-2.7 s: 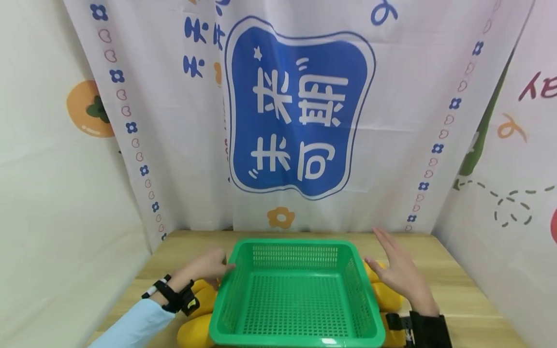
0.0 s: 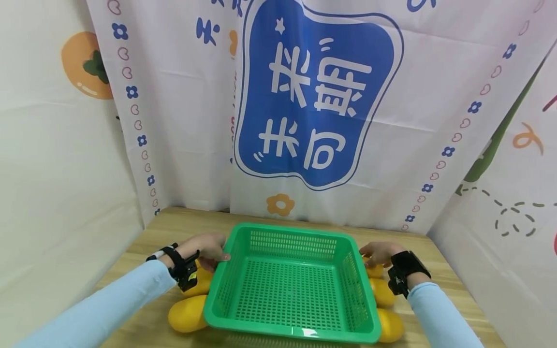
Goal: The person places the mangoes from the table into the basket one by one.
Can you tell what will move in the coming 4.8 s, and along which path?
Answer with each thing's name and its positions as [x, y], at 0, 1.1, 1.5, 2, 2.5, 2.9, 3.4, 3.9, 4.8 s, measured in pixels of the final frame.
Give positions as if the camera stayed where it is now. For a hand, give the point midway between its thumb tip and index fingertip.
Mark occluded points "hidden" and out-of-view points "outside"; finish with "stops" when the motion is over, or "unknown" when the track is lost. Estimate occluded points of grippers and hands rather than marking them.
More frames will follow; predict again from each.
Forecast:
yellow mango: [373, 268] [374, 270] [375, 270] [374, 264] [374, 260] [377, 258] [377, 256] [379, 255] [380, 250]
right hand: [353, 261] [352, 266] [353, 268] [356, 265] [358, 258] [358, 255] [360, 253] [363, 250] [367, 246]

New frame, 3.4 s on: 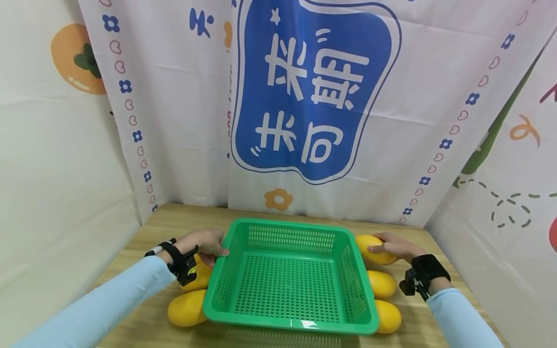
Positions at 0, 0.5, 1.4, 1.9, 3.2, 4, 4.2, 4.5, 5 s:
yellow mango: [375, 249] [377, 248] [379, 244] [379, 241] [377, 234] [376, 231] [374, 232] [373, 231] [368, 230]
right hand: [358, 247] [361, 244] [365, 240] [364, 237] [365, 232] [364, 229] [362, 229] [360, 228] [356, 228]

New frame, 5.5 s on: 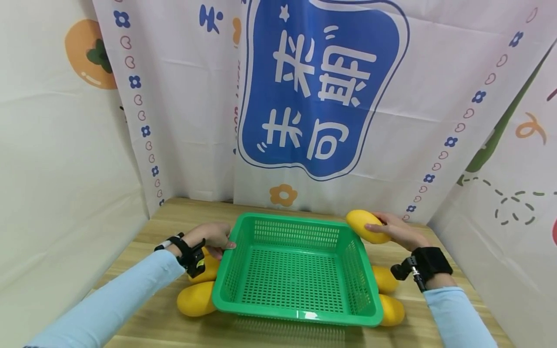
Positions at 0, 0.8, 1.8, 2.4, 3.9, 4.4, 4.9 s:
yellow mango: [368, 226] [356, 224] [348, 224] [343, 224] [329, 232] [326, 234] [320, 240]
right hand: [355, 223] [343, 221] [336, 219] [331, 222] [317, 228] [312, 232] [308, 238]

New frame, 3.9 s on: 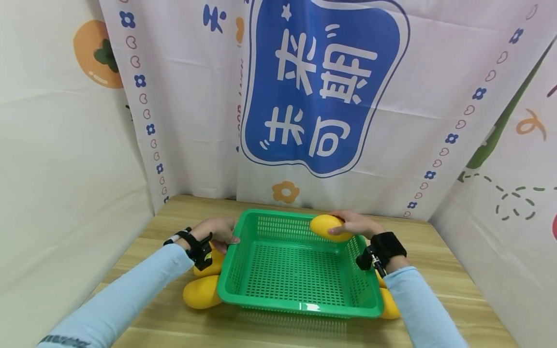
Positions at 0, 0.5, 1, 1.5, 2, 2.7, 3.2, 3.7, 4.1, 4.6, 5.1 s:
yellow mango: [331, 228] [328, 230] [322, 235] [323, 239] [324, 246] stops
right hand: [319, 224] [314, 228] [310, 234] [309, 236] [311, 242] [309, 246] [313, 245] [315, 242] [319, 239] [324, 231] [337, 228]

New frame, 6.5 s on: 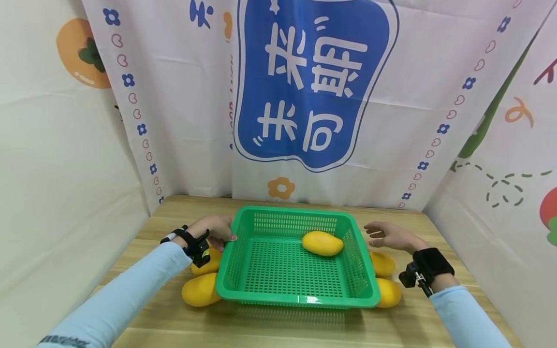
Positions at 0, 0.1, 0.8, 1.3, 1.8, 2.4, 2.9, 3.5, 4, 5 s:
right hand: [358, 236] [358, 238] [365, 253] [366, 260] [365, 261] [367, 256] [367, 254] stops

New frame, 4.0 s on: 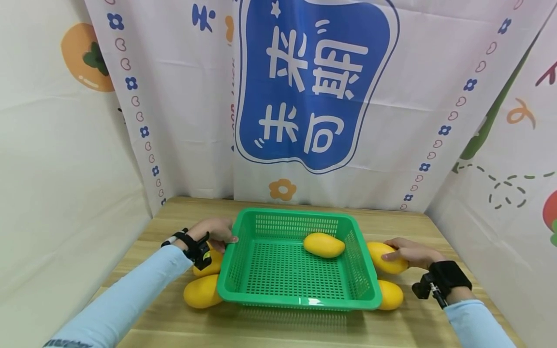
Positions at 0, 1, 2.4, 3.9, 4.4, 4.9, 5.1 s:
yellow mango: [387, 257] [387, 257] [388, 252] [391, 250] [390, 247] [386, 246] [386, 246]
right hand: [370, 255] [372, 254] [375, 249] [380, 245] [378, 241] stops

